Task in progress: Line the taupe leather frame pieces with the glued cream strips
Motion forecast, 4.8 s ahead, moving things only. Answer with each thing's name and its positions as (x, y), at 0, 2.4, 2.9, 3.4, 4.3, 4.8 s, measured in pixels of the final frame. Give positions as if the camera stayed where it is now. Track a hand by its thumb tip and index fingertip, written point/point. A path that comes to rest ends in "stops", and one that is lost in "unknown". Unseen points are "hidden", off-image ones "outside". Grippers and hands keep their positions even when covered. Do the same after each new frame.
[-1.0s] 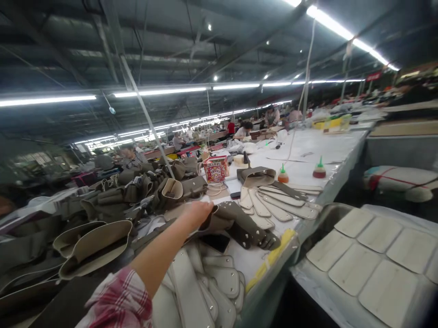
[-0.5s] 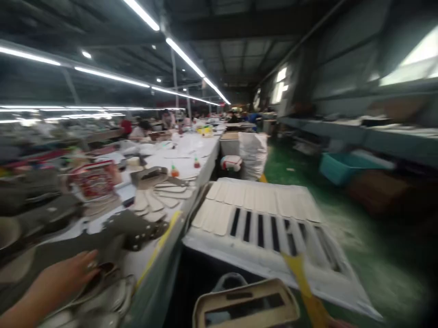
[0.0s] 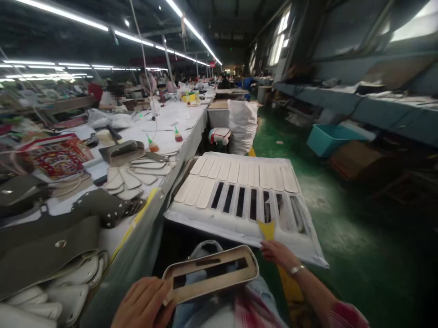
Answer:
taupe leather frame piece with flap: (211, 273) hidden hidden hidden (220, 244) (211, 262)
cream lining strip: (185, 189) (187, 182) (200, 182) (174, 148) (246, 200) (218, 220)
left hand: (161, 299)/(164, 281) (183, 189)/(182, 190) (189, 187)/(188, 190) (162, 159)/(167, 156) (208, 320)/(205, 268) (188, 270)/(187, 259)

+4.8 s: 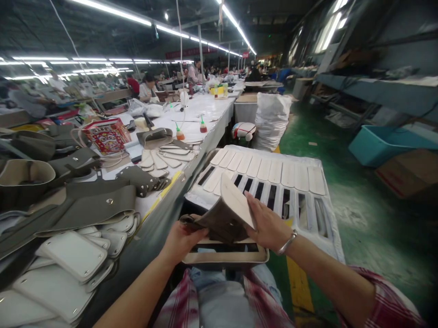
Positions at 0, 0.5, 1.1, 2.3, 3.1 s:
taupe leather frame piece with flap: (224, 241) (223, 252) (220, 256) (221, 261) (225, 258)
cream lining strip: (237, 201) (231, 224) (228, 229) (213, 245) (227, 245)
left hand: (209, 231)/(207, 225) (201, 239)/(198, 231) (187, 244)/(188, 238) (198, 248)/(199, 242) (220, 276)/(236, 245)
right hand: (246, 225)/(246, 194) (247, 235)/(243, 203) (240, 247)/(232, 212) (227, 253)/(213, 233) (265, 254)/(258, 239)

